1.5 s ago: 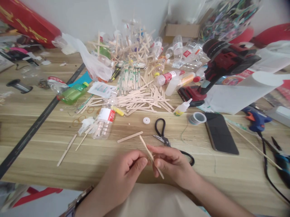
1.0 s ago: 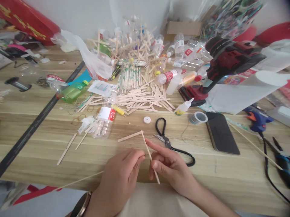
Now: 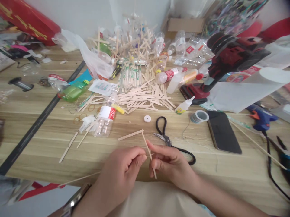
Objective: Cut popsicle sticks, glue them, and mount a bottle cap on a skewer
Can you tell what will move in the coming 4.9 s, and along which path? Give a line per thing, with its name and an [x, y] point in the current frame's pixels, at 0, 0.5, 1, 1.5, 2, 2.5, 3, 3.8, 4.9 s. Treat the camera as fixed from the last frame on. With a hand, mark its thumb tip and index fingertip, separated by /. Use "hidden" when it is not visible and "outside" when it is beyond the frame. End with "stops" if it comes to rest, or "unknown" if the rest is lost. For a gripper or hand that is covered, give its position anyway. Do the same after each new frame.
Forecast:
flat wooden popsicle stick: [150, 156] [151, 155] [149, 160] [152, 153] [152, 159] [153, 162] [157, 166] [152, 156] [145, 156]
long thin bamboo skewer: [100, 172] [100, 169] [101, 167] [103, 166] [101, 169] [98, 167] [99, 164] [97, 174] [147, 163]
left hand: [144, 152]/[145, 168] [145, 151]/[141, 169] [150, 161]/[151, 175] [140, 152]/[145, 157] [142, 159]/[147, 165] [149, 158]/[151, 176] [145, 154]/[150, 163] [140, 158]/[148, 161] [150, 160]/[150, 178]
right hand: [152, 164]/[147, 143] [152, 165]/[148, 141] [154, 175]/[147, 157] [156, 162]/[145, 136] [155, 167]/[147, 146] [153, 168]/[152, 153] [158, 160]/[148, 142] [153, 163]/[157, 176] [154, 165]/[140, 163]

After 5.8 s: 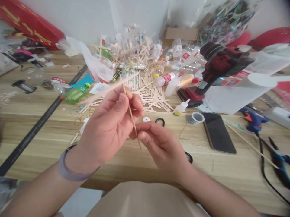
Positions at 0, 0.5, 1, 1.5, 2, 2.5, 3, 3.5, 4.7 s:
flat wooden popsicle stick: [117, 86] [149, 120] [150, 139] [149, 145] [150, 148] [148, 145] [150, 141] [150, 142] [152, 137]
long thin bamboo skewer: [133, 119] [169, 137] [178, 156] [197, 167] [187, 169] [194, 168] [184, 158] [199, 159] [196, 155]
left hand: [129, 93]/[131, 102] [139, 125]/[146, 129] [149, 141]/[152, 143] [151, 148]/[154, 148] [153, 151]/[154, 153] [152, 146]/[152, 149] [153, 145]/[154, 148] [155, 143]/[155, 148] [156, 138]/[154, 139]
right hand: [137, 134]/[131, 135] [175, 139]/[169, 141] [162, 149]/[158, 145] [164, 154]/[155, 150] [162, 154]/[154, 155] [159, 151]/[153, 150] [160, 146]/[154, 148] [162, 148]/[154, 145] [162, 142]/[156, 139]

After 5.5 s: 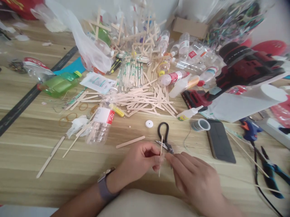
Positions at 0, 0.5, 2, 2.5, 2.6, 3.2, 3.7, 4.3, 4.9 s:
flat wooden popsicle stick: [161, 156] [162, 150] [159, 153] [166, 150] [167, 149] [165, 148] [163, 157] [166, 151] [166, 158]
long thin bamboo skewer: [222, 178] [220, 169] [224, 167] [167, 157] [167, 157] [167, 154] [234, 167] [230, 162] [227, 159]
left hand: [166, 159]/[159, 162] [161, 156]/[157, 163] [162, 160]/[157, 165] [165, 158]/[163, 146] [165, 158]/[164, 148] [162, 155]/[161, 151] [169, 162]/[164, 165] [165, 160]/[167, 158] [169, 164]/[168, 160]
right hand: [176, 161]/[166, 158] [174, 156]/[165, 160] [177, 162]/[166, 164] [165, 153]/[175, 171] [166, 153]/[175, 171] [172, 152]/[166, 156] [180, 163]/[170, 161] [180, 154]/[169, 158] [181, 156]/[169, 162]

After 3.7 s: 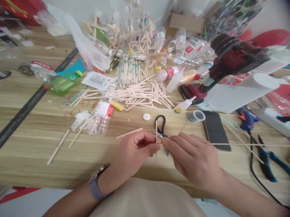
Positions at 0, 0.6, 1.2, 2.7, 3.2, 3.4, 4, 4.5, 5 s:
flat wooden popsicle stick: [156, 140] [159, 136] [159, 141] [156, 139] [152, 139] [151, 139] [145, 131] [134, 129] [134, 127]
long thin bamboo skewer: [215, 143] [214, 140] [212, 138] [159, 143] [215, 154] [214, 152] [192, 148] [176, 142] [148, 138]
left hand: [161, 144]/[156, 147] [158, 144]/[160, 142] [161, 146]/[161, 144] [153, 142]/[153, 146] [151, 138]/[151, 135] [153, 143]/[155, 140] [145, 135]/[147, 130] [135, 133]/[135, 126] [140, 129]/[146, 122]
right hand: [171, 144]/[163, 145] [171, 138]/[162, 142] [172, 140]/[162, 145] [164, 142]/[159, 150] [163, 142]/[157, 144] [164, 144]/[158, 146] [166, 140]/[158, 140] [180, 143]/[175, 144] [156, 145]/[152, 152]

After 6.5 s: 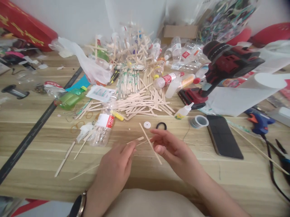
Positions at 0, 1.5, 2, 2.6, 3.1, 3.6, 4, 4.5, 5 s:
flat wooden popsicle stick: [150, 143] [132, 127] stops
long thin bamboo skewer: [106, 162] [100, 150] stops
flat wooden popsicle stick: [135, 141] [135, 141] [135, 141] [130, 139] [133, 145] [148, 149] [148, 149] [146, 148] [150, 148]
black-handled scissors: [163, 130] [168, 147] [170, 148] [172, 147] [174, 144] [169, 149] [159, 148] [159, 148] [162, 141]
left hand: [128, 151]/[138, 142] [144, 168]/[156, 153] unknown
right hand: [154, 144]/[149, 132] [169, 151]/[171, 150] [166, 149]/[170, 148] [170, 149]/[175, 148] [172, 147]/[173, 149] [167, 148]/[172, 153] [162, 146]/[164, 154] [167, 149]/[164, 153] [161, 143]/[164, 143]

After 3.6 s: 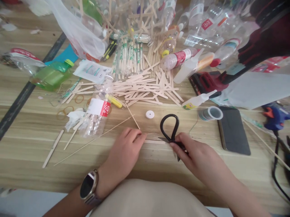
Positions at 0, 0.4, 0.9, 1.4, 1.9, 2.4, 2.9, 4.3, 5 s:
black-handled scissors: [174, 143] [162, 141] [162, 140] [165, 133] [172, 137] [165, 138] [162, 137] [154, 134] [150, 134]
left hand: [140, 140]/[146, 137] [142, 154]/[144, 148] [139, 155]/[142, 149] [138, 143]/[140, 141] [142, 141]/[144, 143] [136, 145]/[141, 144] [136, 145]/[140, 145] [147, 164]/[149, 161] [144, 158]/[146, 149]
right hand: [173, 143]/[177, 148] [168, 140]/[168, 148] [172, 142]/[167, 147] [165, 136]/[168, 136] [171, 140]/[173, 140] [167, 141]/[169, 142] [174, 140]/[168, 142] [172, 138]/[163, 141] [164, 129]/[158, 137]

